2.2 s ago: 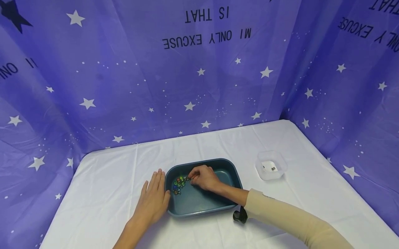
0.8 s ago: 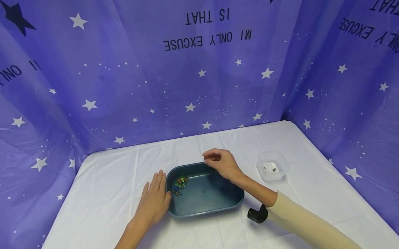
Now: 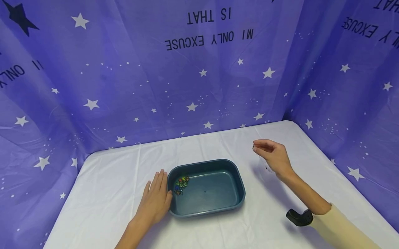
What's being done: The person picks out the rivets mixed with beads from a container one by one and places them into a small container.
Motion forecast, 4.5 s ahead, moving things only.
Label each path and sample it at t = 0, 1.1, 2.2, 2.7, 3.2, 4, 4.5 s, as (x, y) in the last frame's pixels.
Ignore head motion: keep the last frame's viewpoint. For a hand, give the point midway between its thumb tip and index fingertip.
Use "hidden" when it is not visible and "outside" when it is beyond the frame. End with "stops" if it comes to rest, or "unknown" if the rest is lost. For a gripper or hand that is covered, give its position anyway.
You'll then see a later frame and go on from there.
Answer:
small metal rivet: (254, 147) (274, 153) hidden hidden hidden hidden hidden
right hand: (253, 147) (274, 154) (274, 154) (253, 154) (229, 159) (196, 178) (184, 191)

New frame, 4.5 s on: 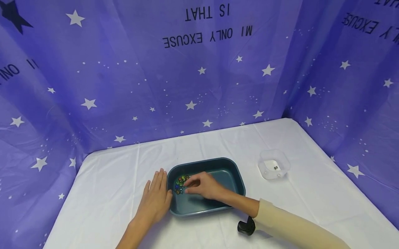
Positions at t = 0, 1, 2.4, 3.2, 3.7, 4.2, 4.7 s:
right hand: (183, 190) (180, 194) (180, 196) (178, 198) stops

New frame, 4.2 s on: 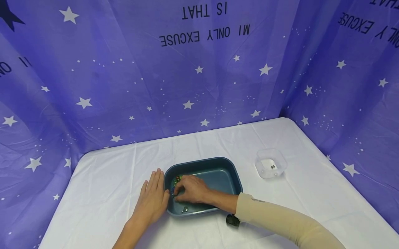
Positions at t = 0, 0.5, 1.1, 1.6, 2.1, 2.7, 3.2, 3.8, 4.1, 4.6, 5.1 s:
small metal rivet: hidden (174, 195) (174, 187) (178, 173) (199, 157) (235, 149) (258, 150) (267, 152) (270, 153) hidden hidden
right hand: (174, 200) (173, 199) (172, 189) (178, 175) (198, 159) (235, 150) (259, 152) (269, 154) (271, 154) (262, 155) (229, 163)

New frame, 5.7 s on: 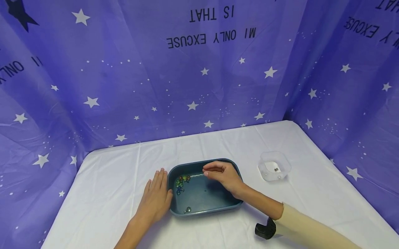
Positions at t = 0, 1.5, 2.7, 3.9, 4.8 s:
small metal rivet: hidden hidden (181, 191) (186, 170) (227, 155)
right hand: (203, 173) (179, 190) (180, 194) (185, 172) (226, 157)

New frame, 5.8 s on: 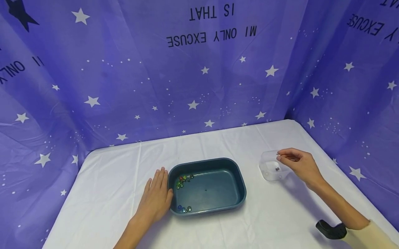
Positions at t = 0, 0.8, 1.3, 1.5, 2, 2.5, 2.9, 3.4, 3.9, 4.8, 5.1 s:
small metal rivet: (278, 156) (268, 166) hidden hidden hidden hidden hidden hidden hidden hidden hidden
right hand: (278, 156) (281, 156) (261, 156) (249, 158) (219, 163) (199, 171) (189, 177) (186, 182) stops

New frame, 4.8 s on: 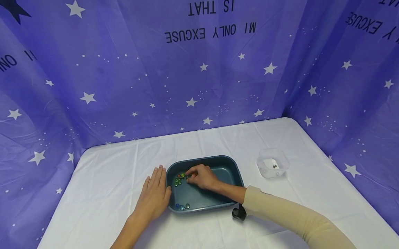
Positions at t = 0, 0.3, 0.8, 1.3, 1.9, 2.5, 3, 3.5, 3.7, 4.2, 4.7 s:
small metal rivet: (187, 178) (187, 178) (187, 177) (190, 171) (210, 159) (238, 150) (262, 150) (271, 150) (273, 150) hidden hidden
right hand: (185, 179) (185, 180) (184, 179) (188, 173) (208, 161) (238, 151) (262, 151) (272, 151) (273, 151) (272, 150) (249, 151)

